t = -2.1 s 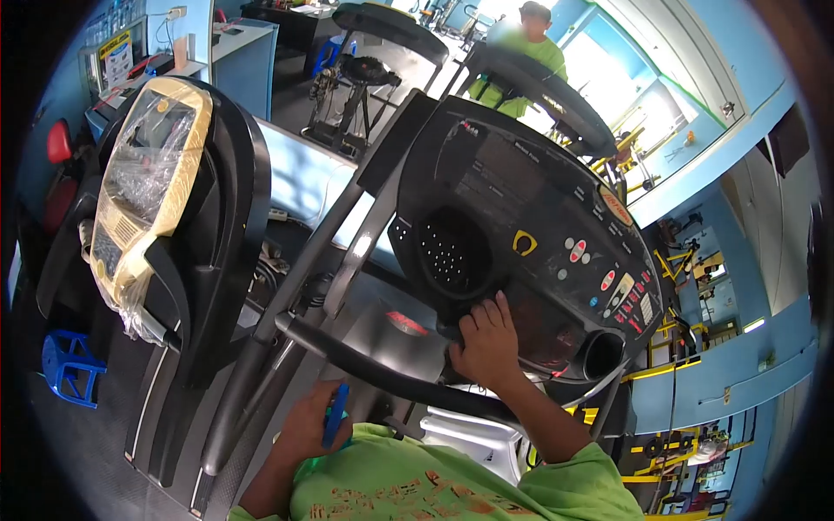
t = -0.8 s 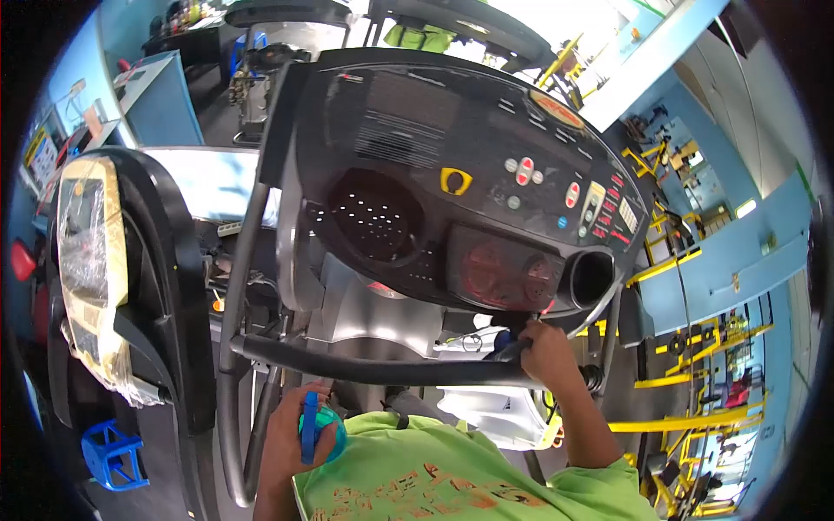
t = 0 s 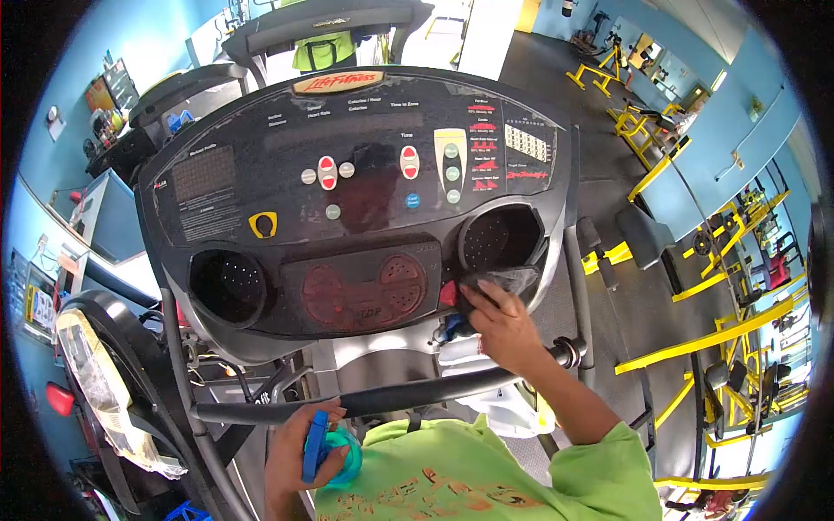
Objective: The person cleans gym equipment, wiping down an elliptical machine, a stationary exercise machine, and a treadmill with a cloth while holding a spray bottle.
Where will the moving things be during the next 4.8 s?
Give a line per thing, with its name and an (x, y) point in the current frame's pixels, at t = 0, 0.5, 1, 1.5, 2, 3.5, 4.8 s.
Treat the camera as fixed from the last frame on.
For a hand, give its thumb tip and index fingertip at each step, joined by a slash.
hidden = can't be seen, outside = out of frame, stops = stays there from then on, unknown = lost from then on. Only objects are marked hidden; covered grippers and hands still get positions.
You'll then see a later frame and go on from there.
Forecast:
teal spray bottle with blue trigger: (334, 455) (366, 446) (379, 449) (359, 449) (332, 452) (304, 453) (298, 457)
dark grey and blue cleaning cloth: (489, 294) (495, 308) (574, 253) (477, 301) (465, 326) (440, 338) (392, 274)
left hand: (345, 453)/(333, 415) (376, 441)/(362, 405) (392, 444)/(372, 411) (370, 448)/(355, 410) (346, 448)/(334, 409) (318, 450)/(311, 414) (314, 455)/(306, 414)
right hand: (485, 329)/(478, 321) (522, 316)/(518, 310) (599, 252)/(602, 232) (473, 333)/(459, 313) (491, 338)/(483, 320) (459, 348)/(451, 332) (386, 305)/(370, 279)

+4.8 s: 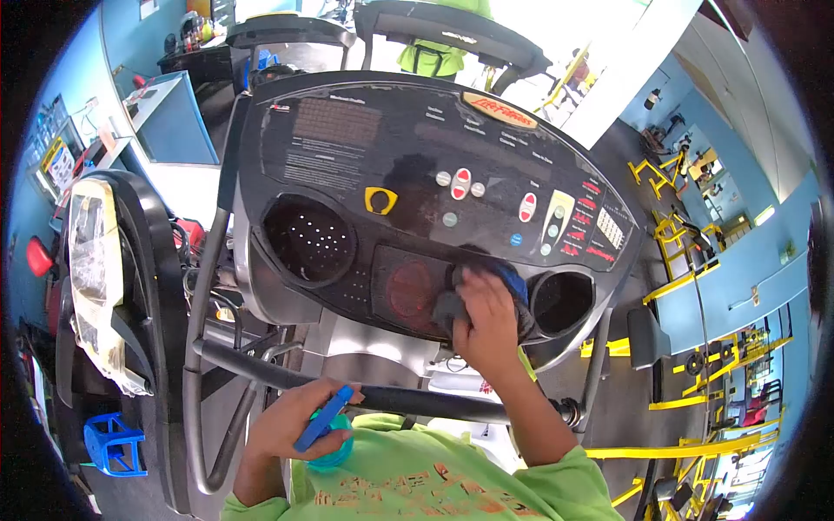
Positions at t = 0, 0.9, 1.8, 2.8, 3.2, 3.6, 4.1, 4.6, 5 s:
teal spray bottle with blue trigger: (328, 435) (276, 447) (221, 446) (200, 457) (195, 455) (200, 439) (216, 449) (209, 474) (207, 468)
dark grey and blue cleaning cloth: (482, 294) (397, 282) (211, 272) (244, 180) (236, 137) (195, 338) (209, 238) (197, 242) (170, 352)
left hand: (347, 438)/(353, 395) (292, 448)/(287, 401) (235, 446)/(226, 406) (209, 458)/(201, 424) (203, 454)/(194, 421) (212, 440)/(194, 395) (227, 444)/(220, 410) (218, 469)/(205, 438) (215, 465)/(202, 429)
right hand: (463, 319)/(462, 291) (374, 304)/(366, 281) (238, 306)/(214, 281) (232, 217)/(218, 193) (228, 152)/(230, 131) (206, 348)/(199, 335) (208, 287)/(196, 259) (200, 281)/(200, 271) (201, 389)/(168, 369)

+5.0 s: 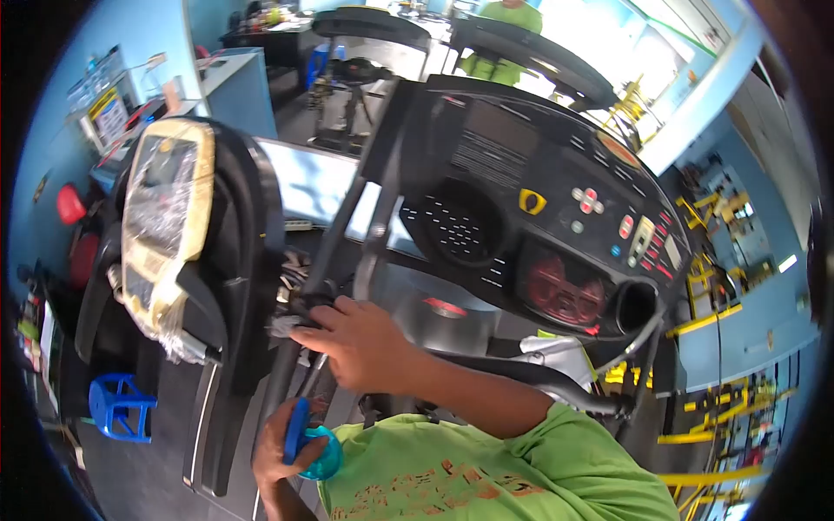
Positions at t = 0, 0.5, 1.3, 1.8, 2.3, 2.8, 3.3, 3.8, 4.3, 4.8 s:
teal spray bottle with blue trigger: (313, 448) (327, 456) (426, 513) outside outside (282, 474) (281, 517) outside (308, 517) (308, 490)
dark grey and blue cleaning cloth: (302, 314) (453, 353) (593, 390) (479, 478) (275, 471) (280, 356) (261, 417) (281, 434) (305, 388) (297, 405)
left hand: (324, 444)/(312, 404) (337, 451)/(325, 411) (437, 508)/(434, 476) (430, 519)/(447, 489) outside/(301, 497) (297, 465)/(294, 428) (282, 514)/(265, 484) outside/(291, 499) (312, 518)/(305, 497) (314, 489)/(306, 469)
right hand: (335, 357)/(297, 334) (439, 388)/(437, 355) (580, 409)/(595, 387) (486, 497)/(489, 465) (364, 445)/(360, 430) (285, 375)/(302, 345) (247, 438)/(276, 412) (283, 448)/(279, 427) (303, 399)/(298, 389) (293, 414)/(289, 405)

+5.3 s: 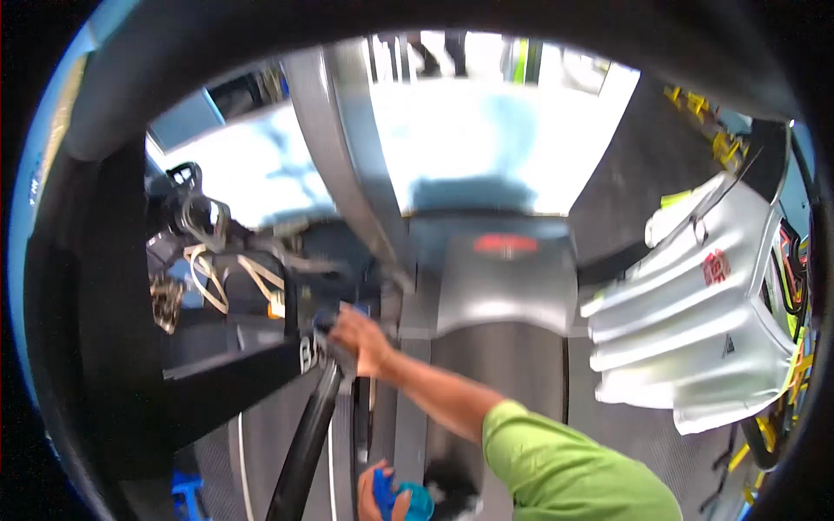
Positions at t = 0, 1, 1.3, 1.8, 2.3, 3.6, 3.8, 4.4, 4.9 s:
teal spray bottle with blue trigger: (404, 500) (394, 437) (401, 435) (414, 428) (417, 419) (413, 414) (420, 426) (423, 421) (431, 409)
dark grey and blue cleaning cloth: (336, 333) (362, 329) (364, 327) (379, 326) (442, 331) (338, 66) (398, 201) (410, 235) (443, 264)
left hand: (407, 487)/(382, 459) (412, 437)/(387, 420) (413, 431)/(384, 412) (420, 425)/(396, 407) (424, 414)/(402, 396) (428, 427)/(407, 407) (435, 433)/(414, 413) (428, 421)/(412, 398) (436, 408)/(420, 389)
right hand: (335, 364)/(329, 336) (349, 329)/(347, 315) (357, 333)/(356, 318) (375, 332)/(378, 314) (442, 334)/(440, 322) (280, 119)/(334, 20) (355, 237)/(395, 190) (374, 263)/(409, 224) (433, 271)/(439, 257)

